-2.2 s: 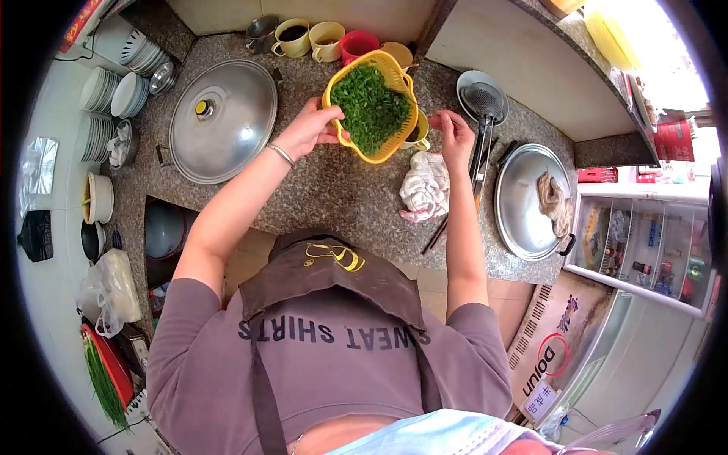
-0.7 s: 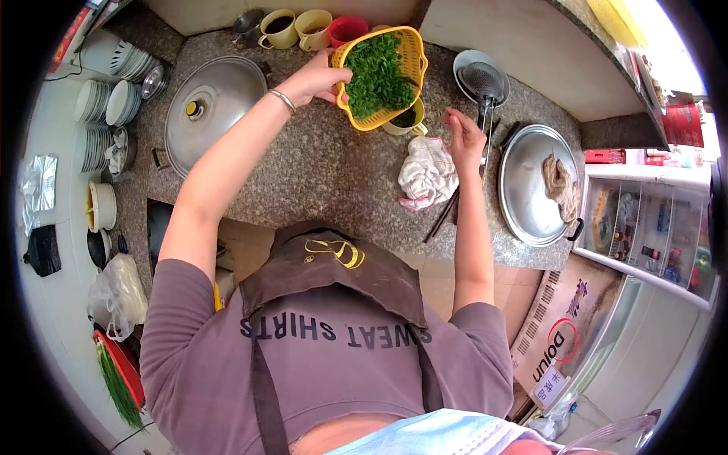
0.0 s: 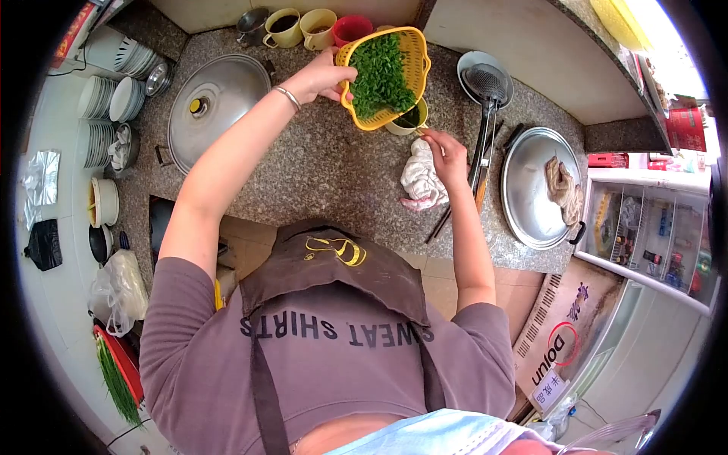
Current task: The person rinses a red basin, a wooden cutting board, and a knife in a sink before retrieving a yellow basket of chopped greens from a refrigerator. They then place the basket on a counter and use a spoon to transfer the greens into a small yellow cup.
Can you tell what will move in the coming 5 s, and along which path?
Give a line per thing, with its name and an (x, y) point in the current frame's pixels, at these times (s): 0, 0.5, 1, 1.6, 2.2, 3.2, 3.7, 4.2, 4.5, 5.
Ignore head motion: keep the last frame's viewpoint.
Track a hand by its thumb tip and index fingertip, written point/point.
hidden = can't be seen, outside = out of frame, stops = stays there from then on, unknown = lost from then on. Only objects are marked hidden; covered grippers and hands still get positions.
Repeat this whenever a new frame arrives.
metal spoon: (412, 125) (424, 115) (426, 102) (417, 122) (422, 105) (424, 100) (417, 126) (424, 103) stops
right hand: (429, 138)/(425, 130) (445, 130)/(443, 123) (444, 119)/(442, 112) (442, 130)/(439, 124) (443, 122)/(439, 115) (448, 117)/(445, 110) (435, 137)/(431, 130) (447, 123)/(445, 116) stops

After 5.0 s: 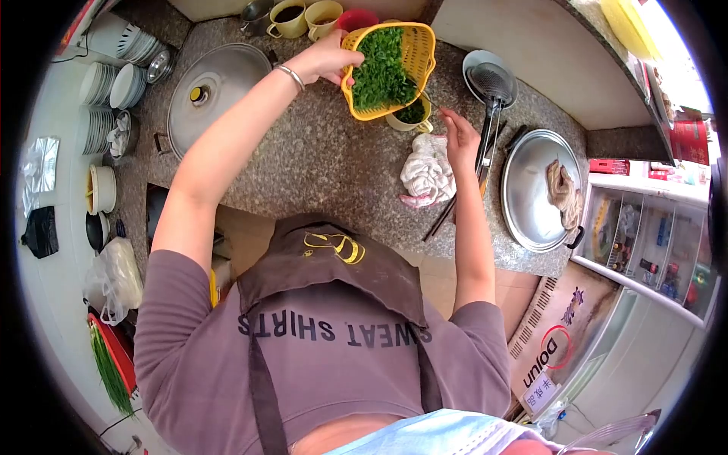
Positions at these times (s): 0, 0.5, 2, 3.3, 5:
yellow plastic basket of chopped greens: (388, 69) (389, 72) (383, 69) (384, 69) (234, 237)
small yellow cup: (409, 113) (409, 113) (409, 113) (409, 113) (428, 50)
metal spoon: (423, 100) (418, 119) (412, 122) (420, 110) hidden
left hand: (362, 62)/(350, 40) (363, 63)/(353, 40) (358, 58)/(351, 40) (358, 58)/(351, 31) (238, 274)/(240, 267)
right hand: (448, 119)/(445, 111) (436, 133)/(434, 126) (433, 137)/(429, 130) (439, 132)/(439, 125) (426, 71)/(430, 71)

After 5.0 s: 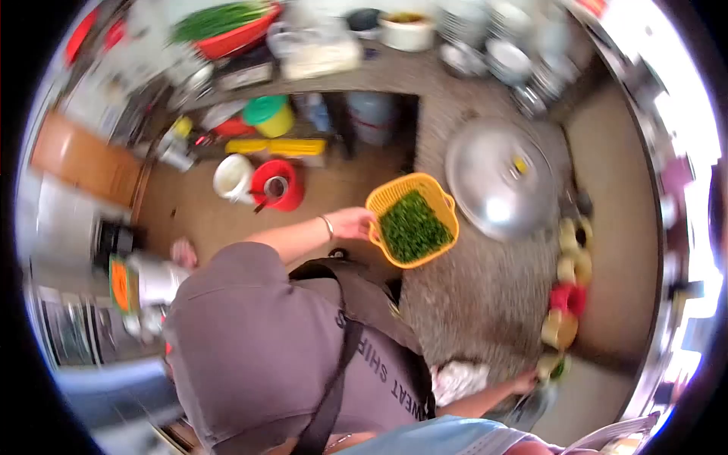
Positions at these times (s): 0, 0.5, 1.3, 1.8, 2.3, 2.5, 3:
yellow plastic basket of chopped greens: (412, 221) (250, 199) (145, 220) (119, 212) (97, 168) (93, 157) (114, 125)
left hand: (372, 220)/(378, 222) (237, 226)/(241, 225) (155, 232)/(157, 230) (123, 222)/(126, 220) (113, 206)/(117, 206) (124, 219)/(128, 220) (102, 217)/(103, 217)
right hand: (535, 370)/(534, 372) (306, 195)/(308, 187) (154, 214)/(151, 214) (125, 207)/(125, 207) (103, 164)/(102, 164) (98, 155)/(98, 155) (115, 129)/(115, 129)

